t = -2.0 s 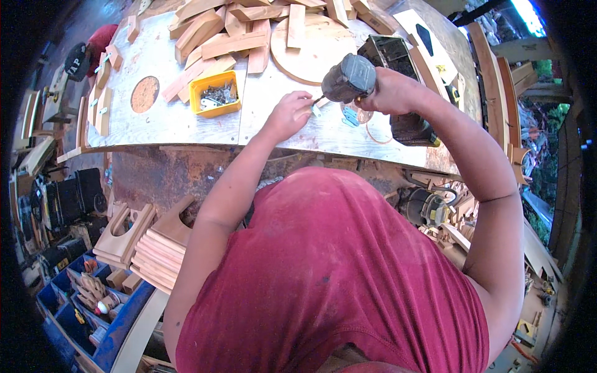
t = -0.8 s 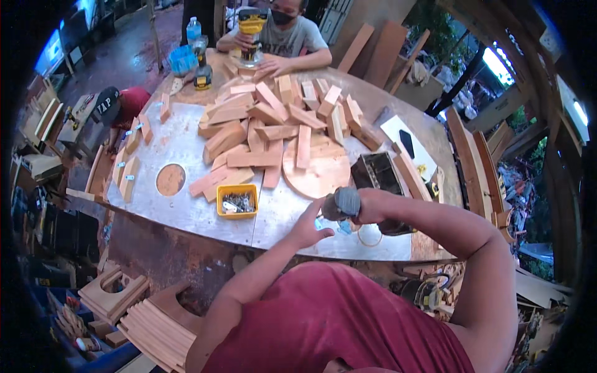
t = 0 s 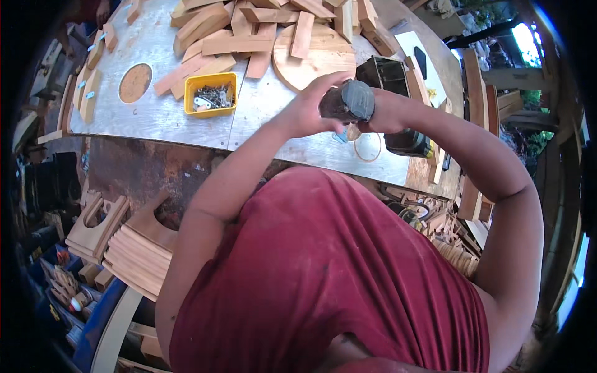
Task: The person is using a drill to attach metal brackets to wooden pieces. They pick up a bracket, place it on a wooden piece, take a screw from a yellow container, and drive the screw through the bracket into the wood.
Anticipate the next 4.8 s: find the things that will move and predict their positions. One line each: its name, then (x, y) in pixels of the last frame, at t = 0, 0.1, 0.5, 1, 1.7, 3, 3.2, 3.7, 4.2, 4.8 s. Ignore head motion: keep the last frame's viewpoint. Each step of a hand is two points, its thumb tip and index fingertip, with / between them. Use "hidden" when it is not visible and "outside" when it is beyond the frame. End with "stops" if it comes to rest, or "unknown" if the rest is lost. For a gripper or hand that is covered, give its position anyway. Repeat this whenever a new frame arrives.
cordless drill: (368, 112) (367, 113) (369, 117) (366, 118) (361, 113) (357, 99) stops
angled wooden piece with bracket: (313, 121) (313, 121) (302, 119) (300, 120) (295, 126) (298, 118) (296, 116) stops
small metal bracket: hidden hidden (305, 123) (305, 123) (305, 123) (302, 118) (300, 116) (299, 116) (298, 115) (294, 114)
left hand: (343, 135)/(341, 78) (321, 142)/(319, 91) (299, 133)/(300, 115) (299, 132)/(300, 113) (307, 140)/(308, 137) (305, 120)/(312, 125) (304, 118)/(310, 124) (302, 119)/(306, 126) (299, 120)/(303, 126) (294, 117)/(295, 125)
right hand: (359, 128)/(352, 115) (357, 129)/(348, 113) (362, 130)/(352, 113) (357, 131)/(350, 115) (354, 126)/(342, 109) (352, 113)/(347, 106) (352, 111)/(346, 104) (352, 113)/(343, 105) (350, 112)/(344, 104) (347, 112)/(344, 107)

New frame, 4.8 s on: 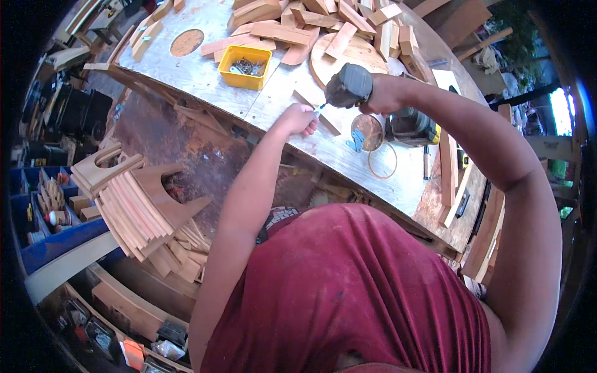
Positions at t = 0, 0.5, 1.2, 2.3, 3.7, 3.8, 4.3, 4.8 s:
cordless drill: (373, 99) (372, 100) (367, 95) (371, 99) (393, 196) (394, 186) (445, 199) (441, 185)
angled wooden piece with bracket: (317, 110) (318, 110) (320, 110) (320, 113) (179, 9) (175, 9) (170, 5) (170, 5)
left hand: (316, 114)/(315, 123) (315, 116)/(314, 125) (316, 116)/(314, 125) (318, 112)/(317, 116) (181, 21)/(178, 20) (176, 13)/(175, 11) (285, 42)/(290, 40) (317, 93)/(320, 83)
right hand: (364, 109)/(363, 106) (366, 112)/(365, 108) (366, 113)/(362, 106) (372, 123)/(365, 111) (379, 207)/(396, 196) (379, 203)/(397, 188) (427, 197)/(435, 195) (422, 184)/(426, 182)

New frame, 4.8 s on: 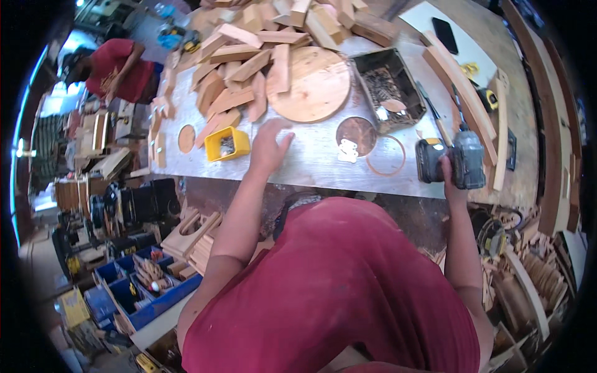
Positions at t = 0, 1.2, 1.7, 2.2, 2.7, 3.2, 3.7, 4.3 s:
angled wooden piece: (281, 68) (281, 68) (283, 67) (298, 144) (295, 155) (304, 145) (303, 149) (307, 145)
small metal bracket: hidden (355, 146) (358, 151) (344, 162) (327, 160) (327, 167) (305, 154) (305, 154)
left hand: (286, 133)/(284, 123) (226, 105)/(233, 91) (279, 80)/(270, 62) (293, 157)/(297, 135) (289, 141)/(309, 136) (297, 165)/(283, 148) (277, 170)/(276, 149) (300, 157)/(298, 144)
right hand: (442, 160)/(448, 155) (354, 156)/(360, 149) (359, 157)/(361, 156) (345, 171)/(344, 168) (326, 166)/(327, 160) (328, 172)/(328, 168) (306, 156)/(309, 158) (309, 161)/(310, 157)

